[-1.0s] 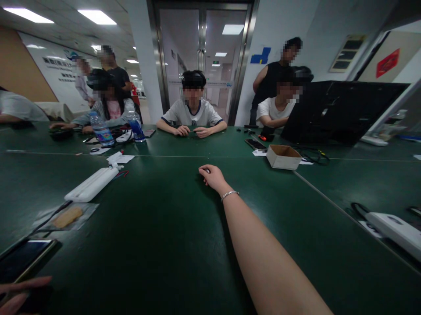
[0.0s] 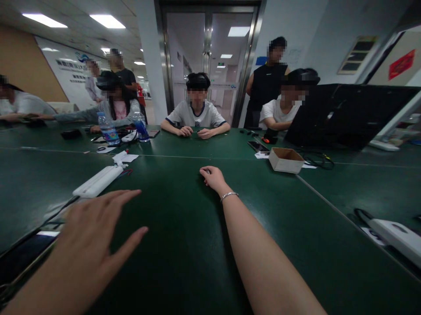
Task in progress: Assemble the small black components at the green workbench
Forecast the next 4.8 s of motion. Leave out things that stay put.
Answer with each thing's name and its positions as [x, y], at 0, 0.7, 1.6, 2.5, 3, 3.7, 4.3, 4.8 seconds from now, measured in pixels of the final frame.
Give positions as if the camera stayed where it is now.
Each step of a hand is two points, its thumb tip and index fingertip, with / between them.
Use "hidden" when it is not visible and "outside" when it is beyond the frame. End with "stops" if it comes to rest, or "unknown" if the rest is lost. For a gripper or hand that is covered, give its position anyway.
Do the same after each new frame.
left hand: [131, 228]/[133, 190] [205, 179]/[212, 165] [200, 167]/[204, 165] [202, 167]/[201, 165] [202, 163]/[200, 169] [202, 165]/[201, 166] [205, 166]/[203, 166] [202, 161]/[201, 172]
right hand: [200, 172]/[199, 171] [205, 169]/[202, 172] [202, 175]/[200, 170] [209, 168]/[209, 164] stops

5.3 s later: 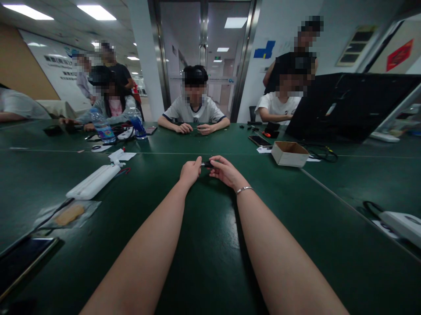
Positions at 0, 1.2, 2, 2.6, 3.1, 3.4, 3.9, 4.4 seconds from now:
left hand: [201, 157]/[199, 173] [205, 161]/[203, 164] [206, 163]/[204, 162] [200, 157]/[199, 169] [197, 158]/[199, 171] [201, 157]/[201, 171] [198, 159]/[201, 173] [201, 157]/[204, 171]

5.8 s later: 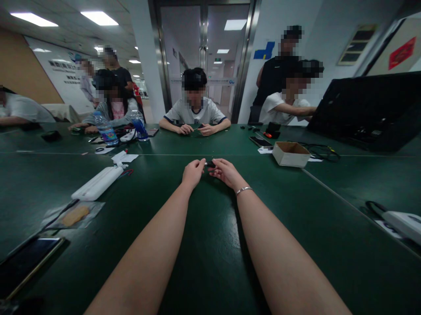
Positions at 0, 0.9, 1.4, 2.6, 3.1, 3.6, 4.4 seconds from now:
left hand: [204, 159]/[203, 169] [203, 160]/[207, 161] stops

